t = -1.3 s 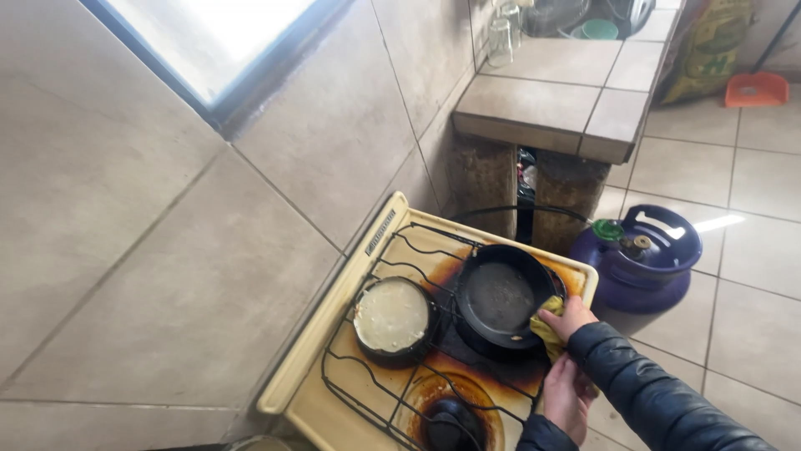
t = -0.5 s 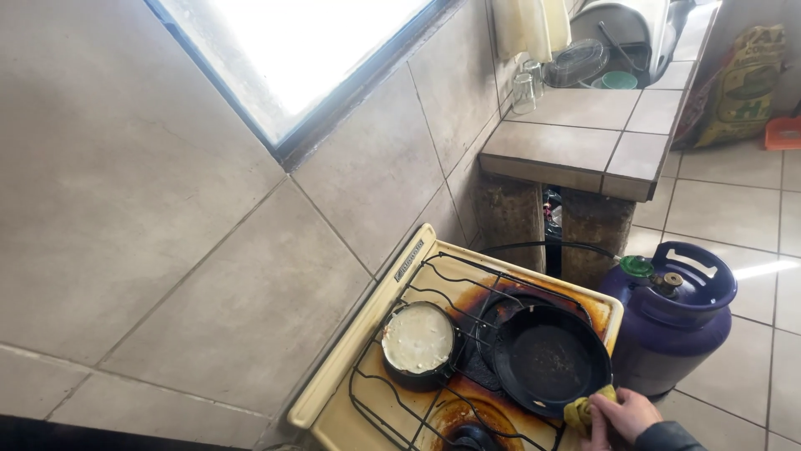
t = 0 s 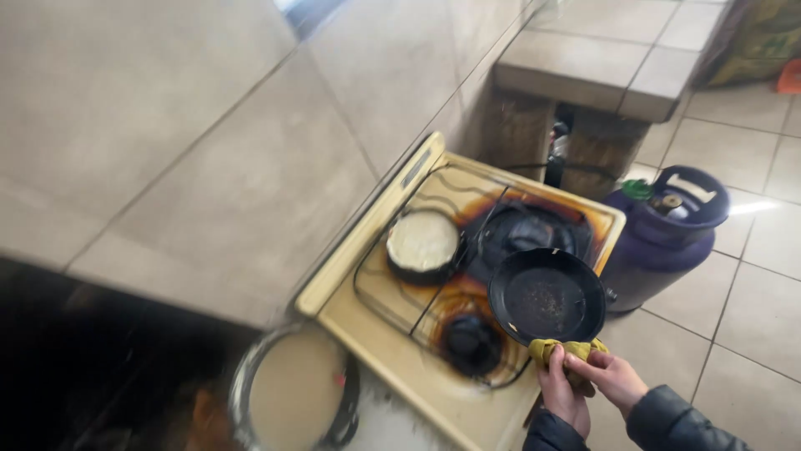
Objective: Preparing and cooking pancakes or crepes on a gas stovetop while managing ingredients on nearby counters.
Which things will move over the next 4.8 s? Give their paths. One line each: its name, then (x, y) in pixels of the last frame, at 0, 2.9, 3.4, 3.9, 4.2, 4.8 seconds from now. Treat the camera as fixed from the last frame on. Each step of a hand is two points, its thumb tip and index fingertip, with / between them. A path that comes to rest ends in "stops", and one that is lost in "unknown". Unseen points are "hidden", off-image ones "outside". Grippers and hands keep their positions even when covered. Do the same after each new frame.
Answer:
black frying pan: (547, 299) outside outside outside outside outside
yellow cloth: (566, 355) outside outside outside outside outside
left hand: (551, 351)/(557, 347) outside outside outside outside outside
right hand: (570, 359)/(566, 363) outside outside outside outside outside

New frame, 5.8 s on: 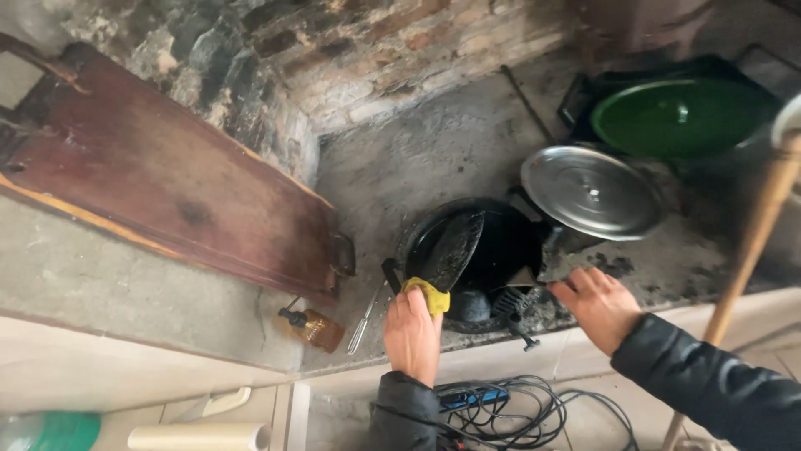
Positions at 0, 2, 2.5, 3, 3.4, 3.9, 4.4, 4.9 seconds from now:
black frying pan: (451, 254) hidden hidden outside outside outside outside outside
yellow cloth: (428, 296) hidden hidden outside outside outside outside outside
slotted metal spatula: (533, 284) outside outside outside stops
right hand: (578, 303)/(550, 281) outside outside outside outside outside outside outside

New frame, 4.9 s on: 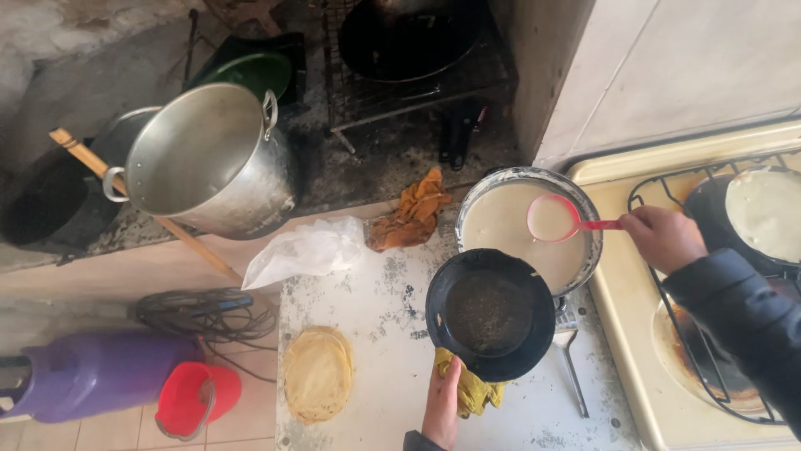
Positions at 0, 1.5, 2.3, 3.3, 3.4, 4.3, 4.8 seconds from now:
black frying pan: (489, 314) (499, 317) (483, 312) (653, 409) (695, 404) outside outside
yellow cloth: (471, 386) (478, 387) (453, 383) (575, 445) (621, 447) outside outside
red plastic ladle: (576, 223) (513, 266) (570, 239) (596, 243) stops
left hand: (450, 355)/(457, 358) (466, 366)/(459, 348) (456, 371)/(430, 348) (588, 437)/(578, 401) (626, 430)/(615, 398) outside outside
right hand: (624, 220)/(626, 223) (556, 275)/(560, 269) (588, 238)/(597, 237) outside outside outside outside

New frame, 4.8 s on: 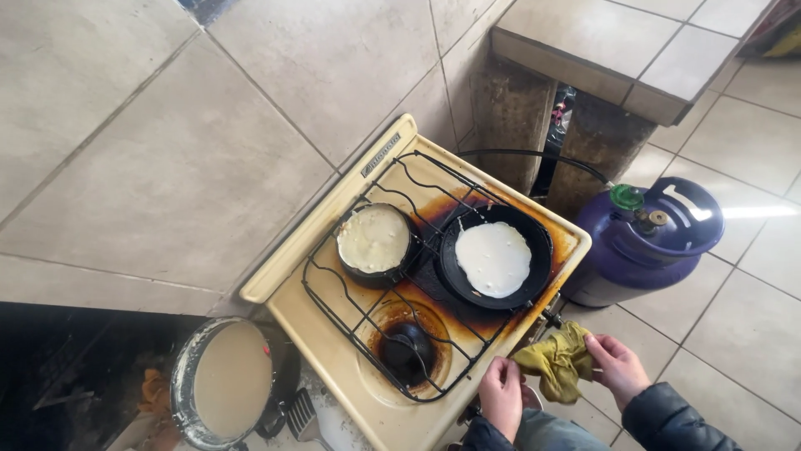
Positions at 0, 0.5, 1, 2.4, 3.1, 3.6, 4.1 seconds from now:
black frying pan: (496, 257) (496, 257) (493, 254) (504, 248) (499, 290) (531, 257) (507, 233)
yellow cloth: (556, 360) (533, 308) (538, 301) (542, 305) (564, 346) (612, 258) (577, 246)
left hand: (515, 359)/(519, 367) (523, 321)/(516, 304) (524, 314)/(525, 293) (545, 358)/(546, 345) (491, 390)/(492, 382) (481, 388)/(482, 380) (466, 388)/(466, 379)
right hand: (591, 337)/(580, 342) (539, 299)/(540, 302) (557, 287)/(545, 289) (555, 270)/(551, 271) (560, 299)/(551, 313) (574, 222)/(583, 247) (560, 220)/(561, 220)

